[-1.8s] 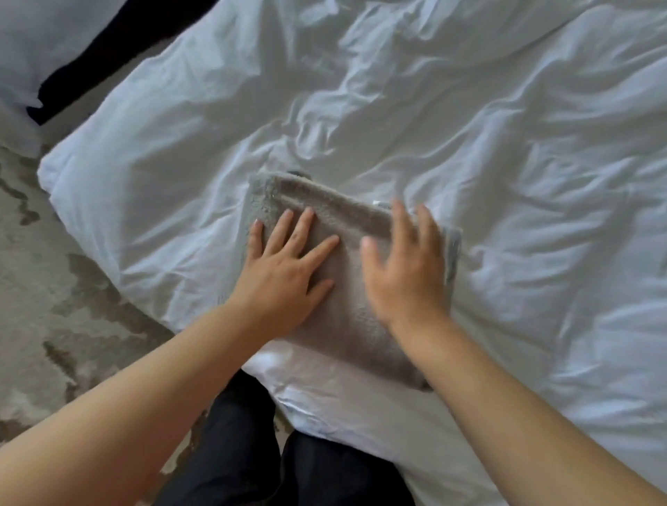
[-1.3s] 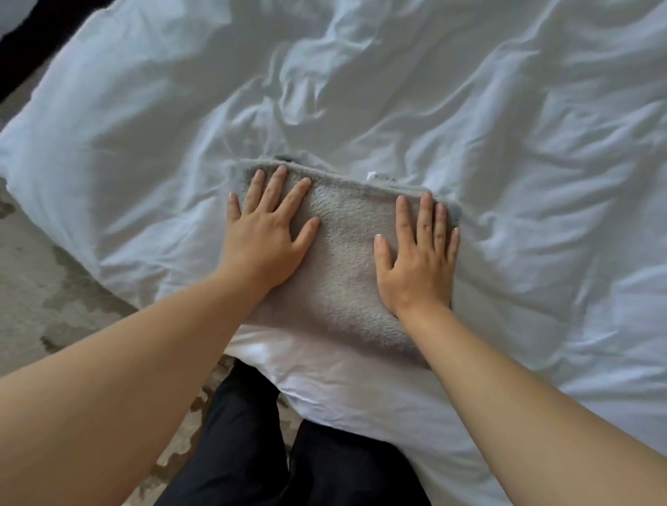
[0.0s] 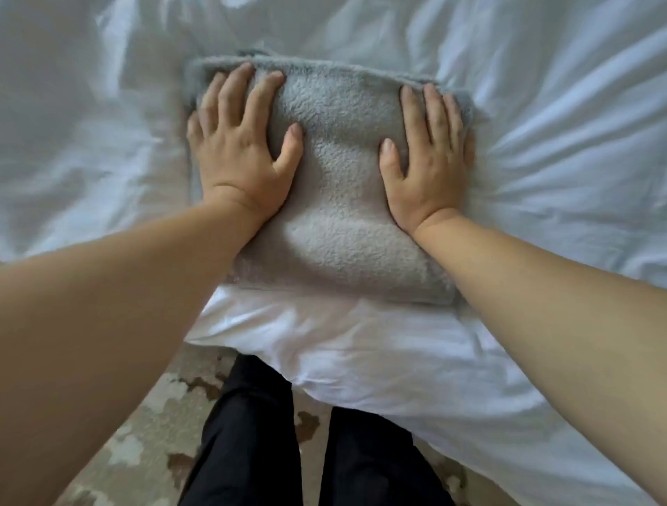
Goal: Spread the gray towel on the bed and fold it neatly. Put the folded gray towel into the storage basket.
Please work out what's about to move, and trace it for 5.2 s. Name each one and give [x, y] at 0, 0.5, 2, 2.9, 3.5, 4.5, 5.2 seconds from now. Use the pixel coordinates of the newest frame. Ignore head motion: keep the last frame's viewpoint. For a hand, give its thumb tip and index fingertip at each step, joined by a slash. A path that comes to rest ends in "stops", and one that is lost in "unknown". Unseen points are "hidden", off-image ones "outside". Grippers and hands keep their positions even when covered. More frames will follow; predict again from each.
left hand: [294, 124]/[273, 72] [218, 130]/[210, 116] [311, 132]/[293, 72] [293, 124]/[273, 61] [235, 146]/[230, 182] unknown
right hand: [387, 139]/[410, 89] [429, 72]/[424, 74] [381, 176]/[403, 116] [390, 161]/[403, 108] [440, 174]/[423, 184] unknown

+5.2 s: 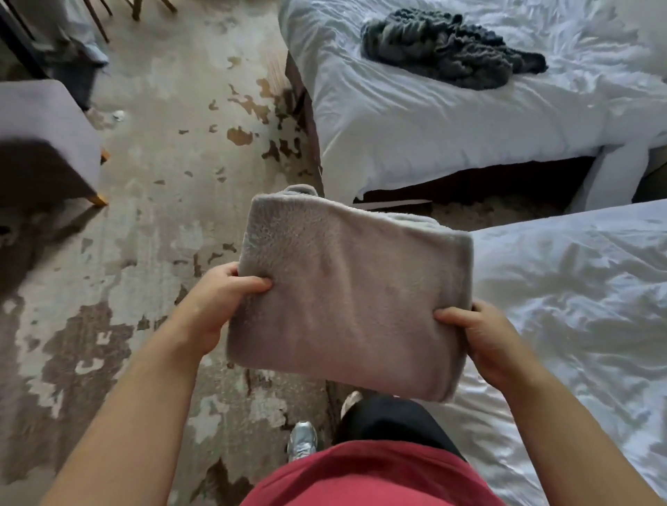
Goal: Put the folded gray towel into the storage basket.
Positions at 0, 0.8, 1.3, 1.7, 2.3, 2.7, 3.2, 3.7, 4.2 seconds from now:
light gray towel: [352, 295] [255, 100] [236, 41] outside outside outside outside outside outside
left hand: [269, 284]/[276, 277] [193, 90]/[195, 88] [184, 31]/[190, 34] outside outside outside outside outside outside
right hand: [433, 315]/[430, 303] [306, 104]/[305, 107] [278, 42]/[279, 46] outside outside outside outside outside outside

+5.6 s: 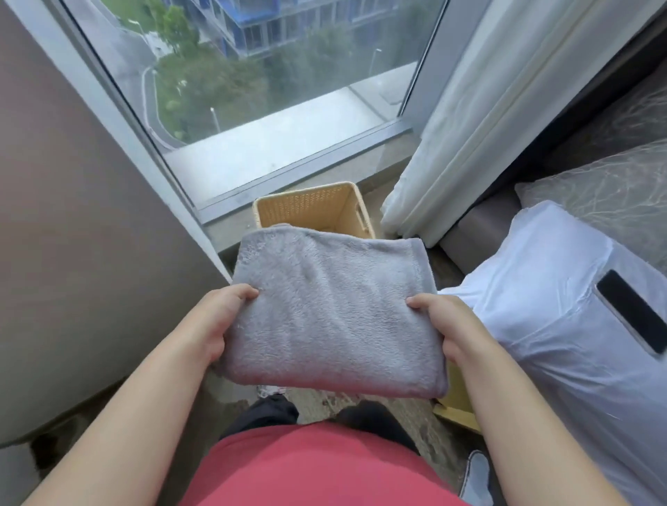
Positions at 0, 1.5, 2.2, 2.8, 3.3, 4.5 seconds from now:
light gray towel: [333, 311] [312, 250] [309, 247] [309, 257] [309, 252] [316, 193]
left hand: [259, 292]/[265, 296] [283, 249]/[285, 252] [296, 247]/[293, 240] [301, 253]/[294, 241] [297, 247]/[294, 237] [290, 177]/[291, 184]
right hand: [404, 302]/[404, 302] [336, 242]/[338, 240] [323, 243]/[326, 230] [318, 250]/[316, 237] [317, 241]/[316, 229] [332, 193]/[337, 196]

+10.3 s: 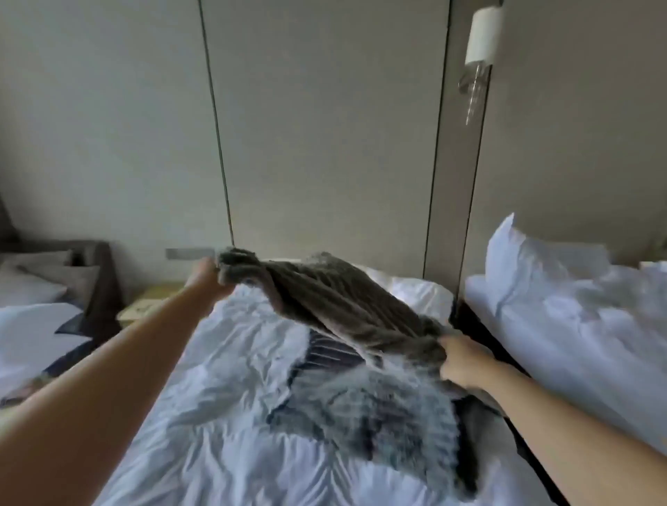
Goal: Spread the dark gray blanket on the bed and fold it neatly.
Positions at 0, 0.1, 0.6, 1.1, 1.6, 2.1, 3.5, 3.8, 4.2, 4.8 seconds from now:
dark gray ribbed blanket: [370, 360] [371, 388] outside outside outside [397, 471] [373, 366] [345, 125] [365, 243] [340, 463]
right hand: [436, 364]/[431, 361] outside/[445, 494] outside outside outside [464, 453]/[468, 435] [393, 285]/[398, 281] outside [459, 207]/[473, 203] outside

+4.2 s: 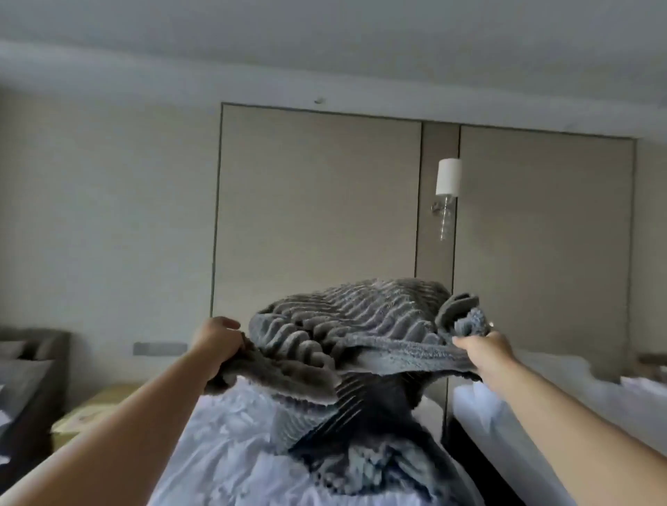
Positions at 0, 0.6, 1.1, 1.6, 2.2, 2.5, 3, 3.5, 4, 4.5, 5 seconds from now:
dark gray ribbed blanket: [360, 370] outside outside outside outside outside outside outside outside outside outside
left hand: [238, 339]/[241, 325] outside outside outside outside outside outside outside unknown
right hand: [448, 338]/[461, 334] outside outside outside outside outside outside outside outside outside outside

